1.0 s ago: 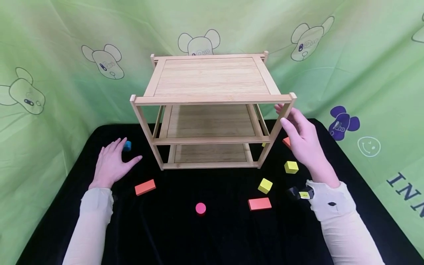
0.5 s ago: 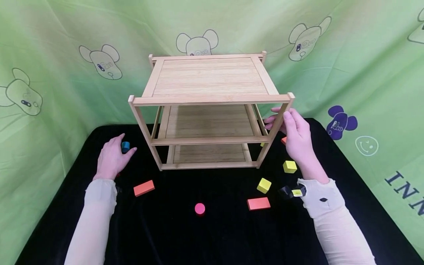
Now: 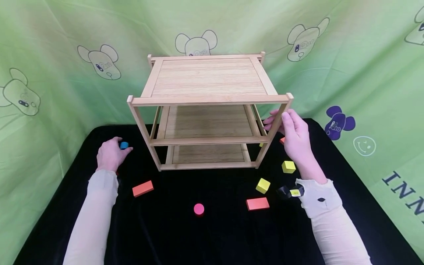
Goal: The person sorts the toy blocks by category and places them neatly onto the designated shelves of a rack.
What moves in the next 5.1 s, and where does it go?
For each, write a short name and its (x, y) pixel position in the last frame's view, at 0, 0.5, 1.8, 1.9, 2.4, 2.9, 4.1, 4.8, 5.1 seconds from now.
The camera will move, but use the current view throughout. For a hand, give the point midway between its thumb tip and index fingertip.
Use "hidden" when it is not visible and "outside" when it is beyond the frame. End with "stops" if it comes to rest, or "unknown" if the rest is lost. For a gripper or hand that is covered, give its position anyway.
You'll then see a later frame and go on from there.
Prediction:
blue cylinder block: (125, 146) (124, 146) (119, 145) (119, 145) (117, 141) (115, 138) (109, 128) (109, 124) (110, 122)
left hand: (138, 142) (137, 144) (131, 142) (131, 142) (130, 139) (127, 136) (121, 124) (121, 121) (122, 119)

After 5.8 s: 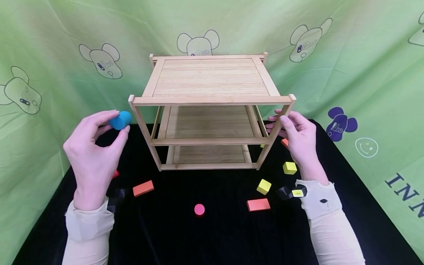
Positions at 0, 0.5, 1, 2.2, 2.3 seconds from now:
blue cylinder block: (121, 121) (131, 116) (138, 106) (158, 83) (160, 83)
left hand: (132, 119) (143, 115) (152, 104) (172, 81) (174, 80)

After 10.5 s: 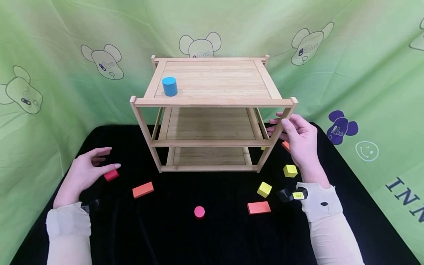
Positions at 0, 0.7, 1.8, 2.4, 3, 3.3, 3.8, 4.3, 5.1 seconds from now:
red cylinder block: (111, 175) (113, 174) (110, 172) (110, 167) (112, 164) (114, 163) (118, 158) (126, 157) (135, 157)
left hand: (126, 156) (127, 169) (125, 171) (126, 167) (127, 164) (128, 162) (133, 158) (141, 157) (150, 158)

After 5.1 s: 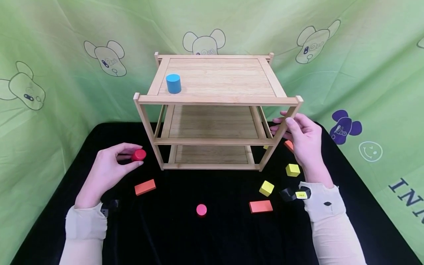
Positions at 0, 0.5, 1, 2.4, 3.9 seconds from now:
red cylinder block: (138, 155) (145, 158) (155, 160) (175, 156) (199, 128)
left hand: (152, 156) (158, 159) (169, 162) (189, 158) (214, 129)

